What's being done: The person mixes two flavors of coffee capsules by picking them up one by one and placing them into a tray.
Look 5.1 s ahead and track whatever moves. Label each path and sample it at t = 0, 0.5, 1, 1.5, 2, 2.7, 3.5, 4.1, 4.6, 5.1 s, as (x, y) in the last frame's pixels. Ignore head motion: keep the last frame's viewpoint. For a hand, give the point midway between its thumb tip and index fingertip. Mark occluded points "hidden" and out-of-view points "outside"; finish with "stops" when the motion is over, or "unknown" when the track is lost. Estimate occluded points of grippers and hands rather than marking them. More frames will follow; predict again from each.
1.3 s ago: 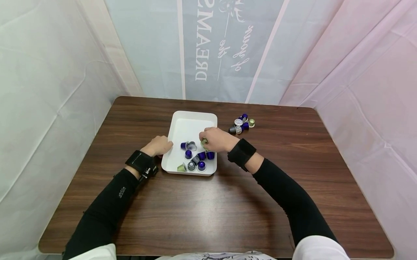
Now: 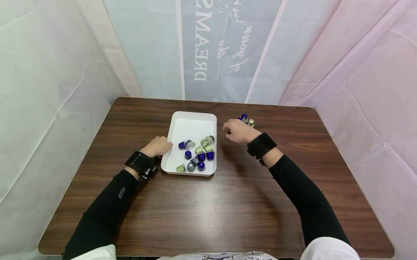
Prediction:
gray coffee capsule: (231, 130) (231, 130) (231, 130) (227, 135) (225, 133) (215, 132) (203, 141) (198, 148) stops
right hand: (228, 133) (236, 128) (235, 130) (228, 137) (226, 134) (216, 133) (204, 142) (202, 141) (221, 132) (241, 129)

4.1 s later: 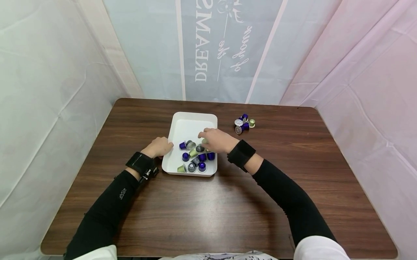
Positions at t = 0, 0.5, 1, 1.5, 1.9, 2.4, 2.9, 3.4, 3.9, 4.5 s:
blue coffee capsule: (238, 130) (238, 130) (238, 130) (237, 131) (237, 131) (236, 136) (236, 136) (230, 133) (218, 133) (205, 136)
right hand: (203, 142) (221, 132) (242, 129) (243, 130) (240, 132) (239, 135) (238, 137) (231, 134) (218, 133) (205, 138)

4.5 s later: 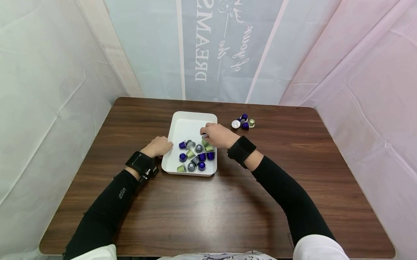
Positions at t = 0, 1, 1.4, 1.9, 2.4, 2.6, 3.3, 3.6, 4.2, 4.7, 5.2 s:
blue coffee capsule: (205, 136) (195, 137) stops
blue coffee capsule with white lid: (235, 124) (235, 124) (235, 124) (235, 124) (233, 124) (233, 126) (232, 130) (232, 129) (222, 129) (210, 136) (202, 143)
right hand: (205, 137) (208, 137) (224, 131) (238, 124) (237, 124) (236, 126) (234, 130) (236, 130) (224, 130) (211, 137) (204, 145)

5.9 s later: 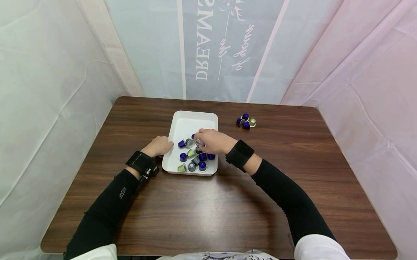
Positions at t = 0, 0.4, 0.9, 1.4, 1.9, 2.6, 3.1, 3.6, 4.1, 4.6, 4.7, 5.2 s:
blue coffee capsule: (246, 125) (246, 125) (246, 125) (246, 125) (244, 124) (243, 131) (235, 129) (218, 133) (208, 139) (206, 143) stops
right hand: (199, 145) (206, 140) (237, 127) (249, 125) (249, 127) (246, 130) (236, 129) (218, 134) (208, 141) (205, 143) (205, 143) (220, 128)

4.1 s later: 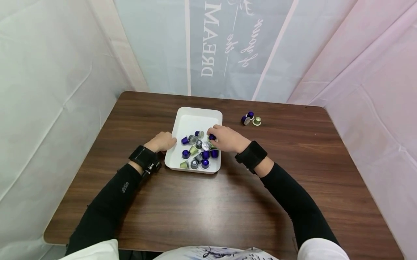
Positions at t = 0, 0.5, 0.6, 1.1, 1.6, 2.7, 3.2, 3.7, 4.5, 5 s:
blue coffee capsule: (246, 120) (246, 120) (246, 120) (246, 120) (246, 120) (243, 124) (242, 121) (245, 124) (242, 125) (228, 129)
right hand: (212, 139) (209, 141) (209, 141) (225, 126) (245, 118) (244, 124) (246, 121) (250, 123) (245, 127) (230, 130)

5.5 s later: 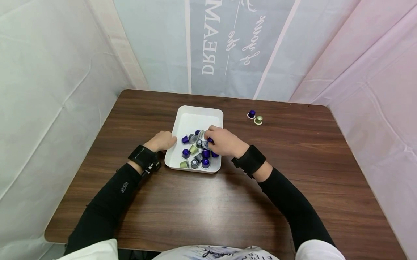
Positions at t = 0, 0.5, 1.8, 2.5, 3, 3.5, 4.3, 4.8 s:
blue coffee capsule: (210, 140) (203, 146) (192, 148) stops
light green coffee capsule: (259, 120) (259, 120) (257, 120) (258, 121) (256, 126) (253, 125) (230, 128) (213, 135)
right hand: (210, 142) (204, 148) (256, 119) (261, 120) (261, 125) (254, 125) (229, 130) (212, 138)

